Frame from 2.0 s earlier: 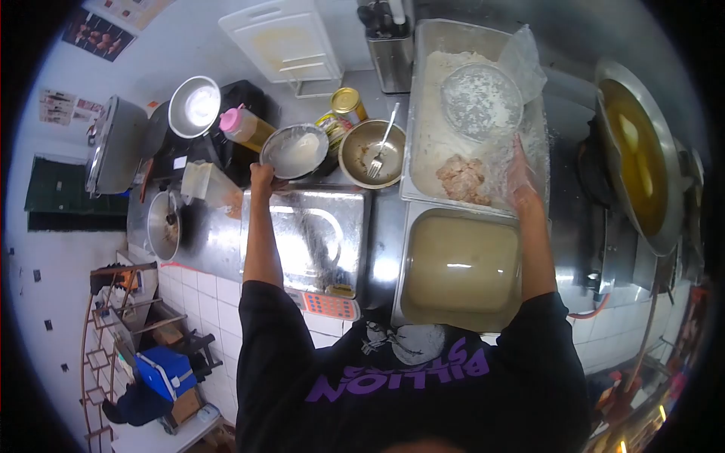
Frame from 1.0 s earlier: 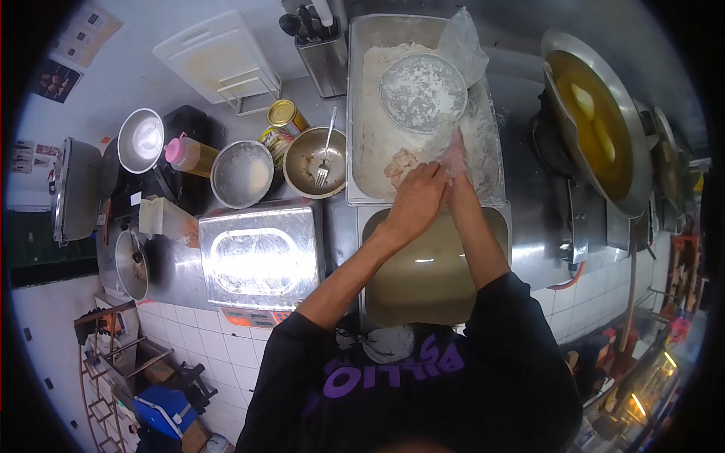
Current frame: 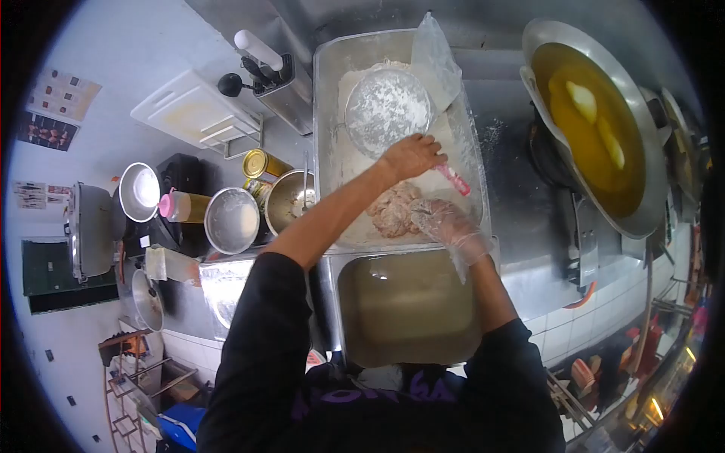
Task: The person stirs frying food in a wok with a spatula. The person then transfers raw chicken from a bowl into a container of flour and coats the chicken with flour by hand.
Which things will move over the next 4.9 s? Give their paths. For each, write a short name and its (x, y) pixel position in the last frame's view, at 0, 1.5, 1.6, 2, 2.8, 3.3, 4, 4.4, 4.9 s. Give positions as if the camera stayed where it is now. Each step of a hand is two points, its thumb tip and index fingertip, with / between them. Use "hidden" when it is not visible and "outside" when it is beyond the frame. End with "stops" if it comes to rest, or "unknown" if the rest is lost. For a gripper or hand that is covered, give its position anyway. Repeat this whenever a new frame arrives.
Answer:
round sieve with red handle: (387, 111) (368, 68) (369, 68) (363, 69) stops
clear plastic flour bag: (436, 63) (436, 63) (436, 63) (436, 63) (436, 63) (442, 71) (439, 35) (417, 19) (380, 134)
left hand: (429, 163)/(437, 159) (430, 98)/(435, 85) (430, 99)/(435, 84) (323, 165)/(317, 142) (340, 171)/(333, 148) (449, 36)/(428, 38) outside outside (299, 169)/(299, 175)
right hand: (416, 222)/(415, 207) (416, 213)/(419, 191) (418, 208)/(423, 185) (379, 192)/(374, 171) (390, 221)/(383, 209) (390, 201)/(394, 187) (387, 176)/(398, 158) (453, 116)/(409, 117) (432, 127)/(428, 111)

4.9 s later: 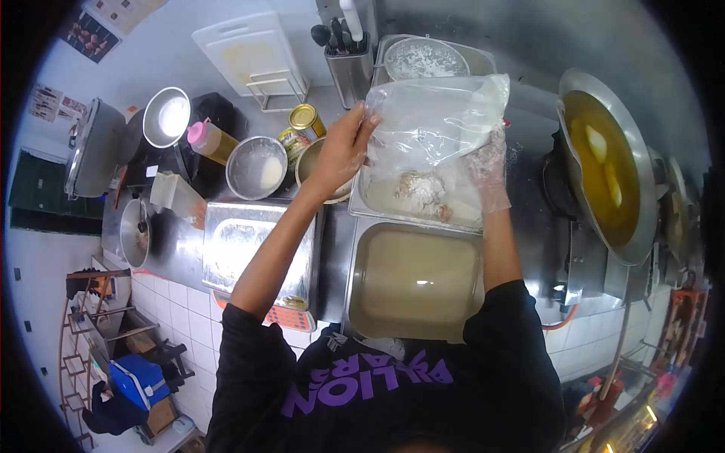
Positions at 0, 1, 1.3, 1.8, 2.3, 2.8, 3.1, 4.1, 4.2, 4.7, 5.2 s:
clear plastic flour bag: (437, 118) (451, 119) (454, 111) (455, 108) (444, 94) (461, 136) (469, 133) (464, 118) (471, 113) (446, 40) (410, 60)
left hand: (378, 117)/(371, 124) (398, 156)/(396, 144) (403, 157)/(402, 145) (411, 160)/(406, 151) (413, 158)/(404, 148) (388, 137)/(387, 119) (394, 141)/(393, 127) (392, 117)/(384, 110) (399, 102)/(391, 97) (421, 18)/(416, 15) (397, 86)/(376, 83)
right hand: (477, 126)/(475, 114) (508, 129)/(524, 102) (513, 123)/(536, 90) (520, 122)/(540, 91) (526, 127)/(535, 111) (487, 158)/(488, 159) (505, 161)/(504, 158) (485, 160)/(485, 154) (478, 166)/(475, 159) (419, 187)/(432, 162) (431, 214)/(421, 188)

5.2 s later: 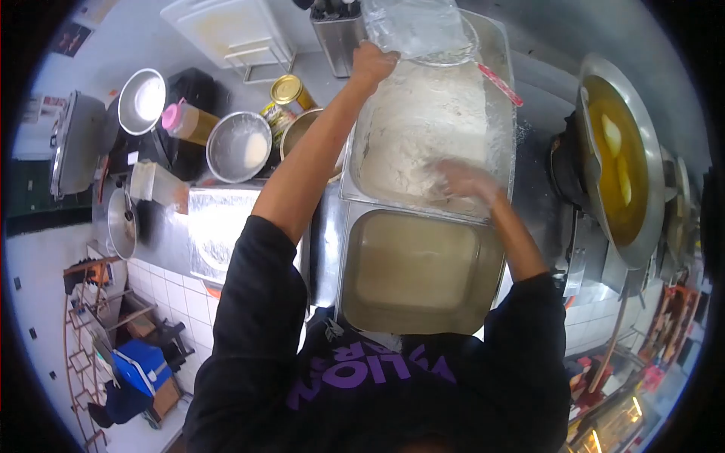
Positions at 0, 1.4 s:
clear plastic flour bag: (412, 25) (394, 25)
pile of raw chicken pieces: (426, 181) (414, 172)
left hand: (395, 54)/(370, 49) (372, 227)/(351, 201)
right hand: (431, 197)/(420, 167) (405, 190)/(401, 149)

